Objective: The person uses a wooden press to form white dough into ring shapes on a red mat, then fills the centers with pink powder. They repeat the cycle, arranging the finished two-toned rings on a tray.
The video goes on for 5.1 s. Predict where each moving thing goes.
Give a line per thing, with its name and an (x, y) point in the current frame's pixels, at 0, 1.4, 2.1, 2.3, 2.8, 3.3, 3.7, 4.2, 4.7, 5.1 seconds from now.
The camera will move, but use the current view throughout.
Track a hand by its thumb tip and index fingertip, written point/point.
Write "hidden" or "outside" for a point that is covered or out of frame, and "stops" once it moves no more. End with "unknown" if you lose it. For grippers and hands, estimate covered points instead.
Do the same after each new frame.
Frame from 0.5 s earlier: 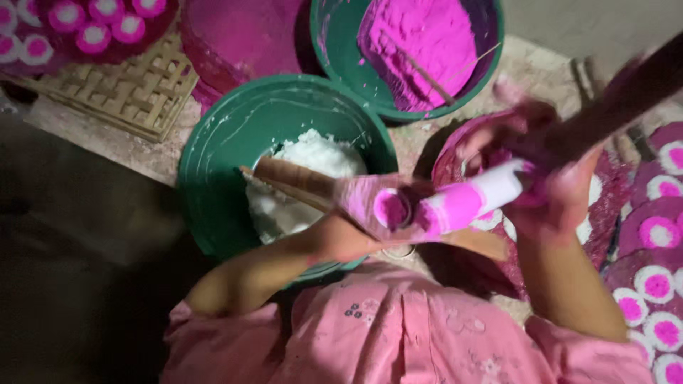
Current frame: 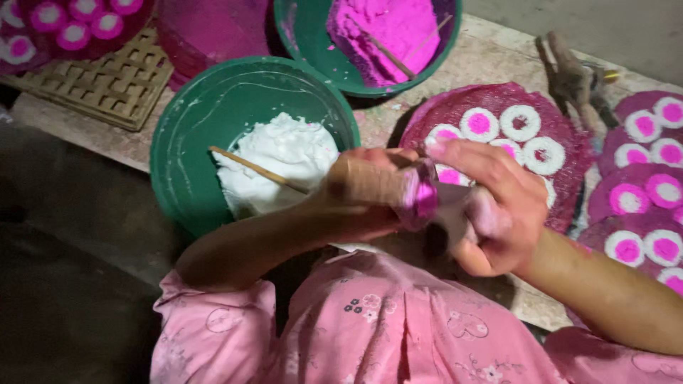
wooden dough press with brass nozzle: (427, 199) (581, 196) (558, 183) (567, 173) (623, 163) (628, 147) (639, 116) (633, 101) (542, 37) (540, 42)
left hand: (418, 213)/(426, 180) (497, 107)/(562, 96) (488, 117)/(498, 125) (502, 104)/(514, 112) (548, 99)/(556, 104) (563, 82)/(572, 91) (568, 55)/(574, 64) (574, 28)/(598, 37) (419, 147)/(417, 136) (417, 161)/(408, 149)
right hand: (451, 216)/(469, 197) (590, 237)/(540, 249) (570, 226)/(556, 253) (570, 216)/(552, 229) (619, 210)/(607, 241) (624, 195)/(595, 217) (630, 165)/(610, 196) (620, 153)/(592, 179) (525, 67)/(556, 58) (548, 74)/(552, 66)

